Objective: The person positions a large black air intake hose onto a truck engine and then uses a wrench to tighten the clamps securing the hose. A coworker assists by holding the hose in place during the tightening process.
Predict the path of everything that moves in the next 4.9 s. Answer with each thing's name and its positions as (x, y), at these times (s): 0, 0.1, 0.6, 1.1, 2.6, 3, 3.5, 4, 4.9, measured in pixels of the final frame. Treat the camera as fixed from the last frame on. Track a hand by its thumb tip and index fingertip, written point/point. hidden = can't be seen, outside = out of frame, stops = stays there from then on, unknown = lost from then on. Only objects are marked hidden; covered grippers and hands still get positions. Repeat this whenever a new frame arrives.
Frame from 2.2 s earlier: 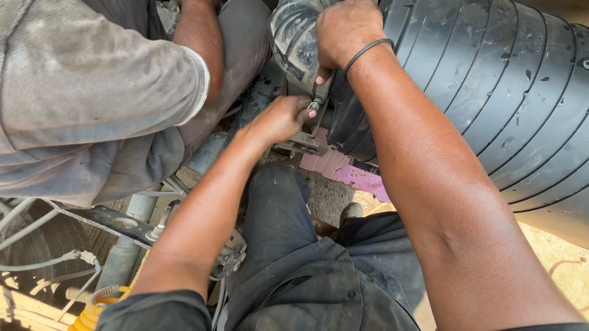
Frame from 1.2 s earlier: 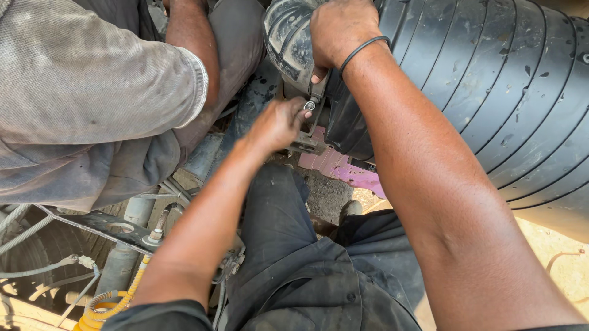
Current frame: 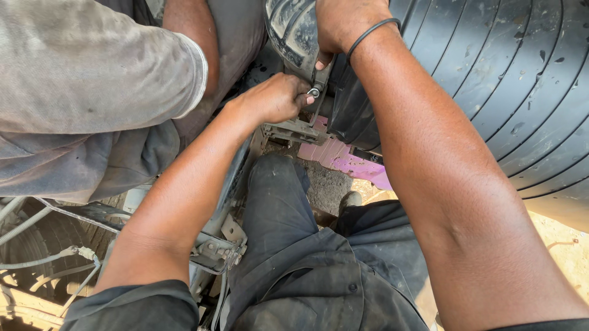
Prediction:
silver ring wrench: (300, 96) (299, 101) (319, 138) (320, 139) (309, 123) (305, 137) (324, 144) (299, 126) (324, 143)
left hand: (311, 98)/(299, 101) (311, 99)/(299, 103) (314, 97)/(325, 108) (310, 94)/(322, 105) (320, 104)/(323, 87) (323, 100)/(329, 88) (327, 99)/(332, 90) (319, 105)/(325, 90) (323, 96)/(325, 91)
right hand: (321, 67)/(338, 29) (321, 65)/(339, 23) (317, 63)/(340, 29) (320, 64)/(341, 28) (301, 146)/(300, 145) (295, 153)/(295, 148) (321, 162)/(313, 165) (271, 140)/(267, 134) (324, 168)/(318, 173)

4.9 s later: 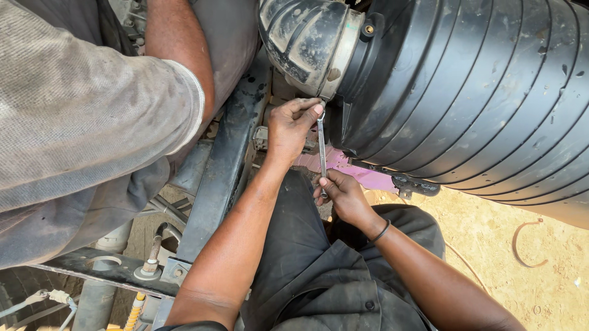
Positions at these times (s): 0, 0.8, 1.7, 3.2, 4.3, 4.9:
silver ring wrench: (322, 154) (328, 155) (326, 163) (317, 151) (306, 153) (276, 136)
right hand: (322, 180)/(316, 185) (327, 186)/(320, 188) (319, 189)/(314, 190) (318, 189)/(310, 193) (291, 185)/(288, 190) (238, 151)/(232, 155)

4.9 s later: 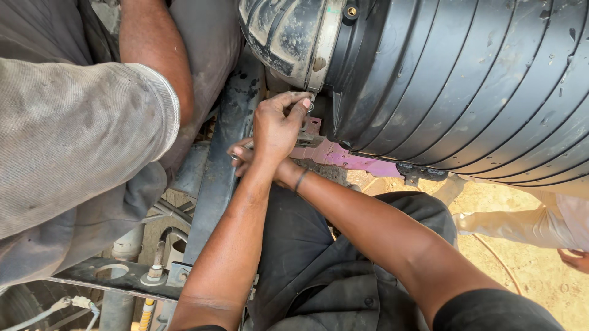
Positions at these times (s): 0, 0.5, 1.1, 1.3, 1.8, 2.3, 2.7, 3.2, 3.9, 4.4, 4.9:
silver ring wrench: (271, 132) (324, 146) (323, 147) (296, 138) (314, 152) (289, 134) (303, 147) (322, 144) (284, 133) (321, 145) (296, 132)
right hand: (235, 151)/(230, 156) (329, 179)/(321, 181) (326, 177)/(322, 183) (265, 164)/(257, 167) (306, 185)/(302, 186) (250, 165)/(247, 164) (288, 178)/(283, 179) (328, 173)/(322, 175) (243, 157)/(239, 154) (321, 177)/(315, 180) (254, 163)/(251, 169)

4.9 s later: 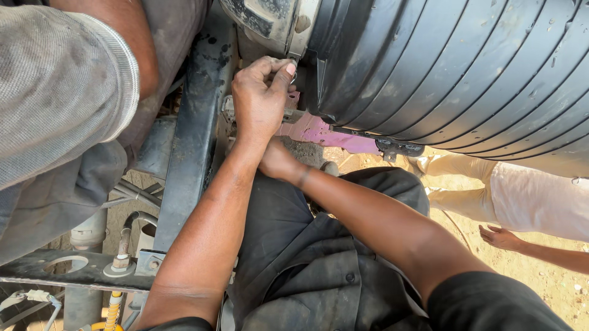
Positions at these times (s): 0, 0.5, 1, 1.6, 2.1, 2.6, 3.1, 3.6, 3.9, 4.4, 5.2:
silver ring wrench: (274, 106) (295, 123) (266, 112) (296, 123) (256, 108) (295, 124) (295, 122) (254, 106) (279, 118) (291, 119) (310, 119)
right hand: (228, 140)/(225, 146) (290, 159)/(284, 162) (236, 147)/(230, 147) (292, 160)/(289, 165) (209, 128)/(205, 140) (288, 158)/(283, 161) (296, 153)/(289, 160) (214, 121)/(209, 127) (258, 145)/(255, 150) (282, 147)/(275, 156) (316, 146)/(309, 152)

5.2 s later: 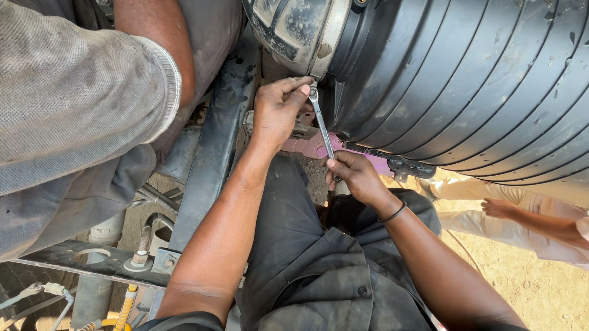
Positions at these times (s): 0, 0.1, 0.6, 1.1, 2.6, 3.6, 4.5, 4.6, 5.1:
silver ring wrench: (325, 136) (323, 136) (289, 122) (319, 134) (328, 137) hidden (290, 111) (285, 133) (307, 138)
left hand: (308, 88)/(311, 78) (307, 88)/(311, 79) (307, 94)/(310, 80) (308, 85)/(311, 77) (308, 90)/(313, 76) (307, 96)/(308, 82) (304, 94)/(306, 83) (303, 93)/(304, 84) (301, 89)/(301, 88)
right hand: (329, 162)/(322, 168) (328, 159)/(320, 167) (244, 146)/(240, 141) (325, 162)/(318, 169) (335, 164)/(328, 172) (244, 139)/(239, 134) (236, 143)/(232, 144) (260, 157)/(257, 158) (297, 162)/(293, 169)

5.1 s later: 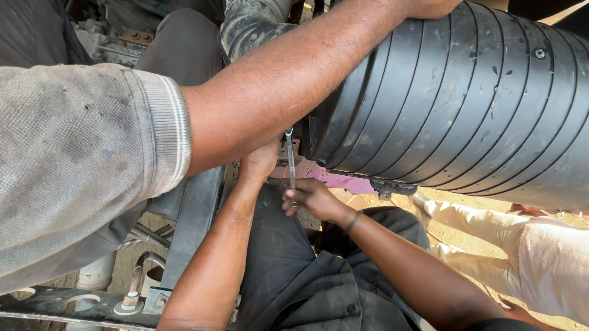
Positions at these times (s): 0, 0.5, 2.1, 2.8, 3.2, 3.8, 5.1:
silver ring wrench: (292, 166) (283, 164) hidden (278, 159) (279, 162) hidden (292, 165)
left hand: (282, 123)/(282, 122) (284, 127)/(282, 120) outside (284, 122)/(285, 116) (285, 125)/(289, 116) (267, 137)/(271, 127) (286, 122)/(288, 115)
right hand: (284, 190)/(281, 197) (268, 195)/(264, 199) (213, 171)/(205, 172) (255, 186)/(249, 191) (260, 193)/(256, 197) (241, 187)/(245, 190) (286, 200)/(279, 200)

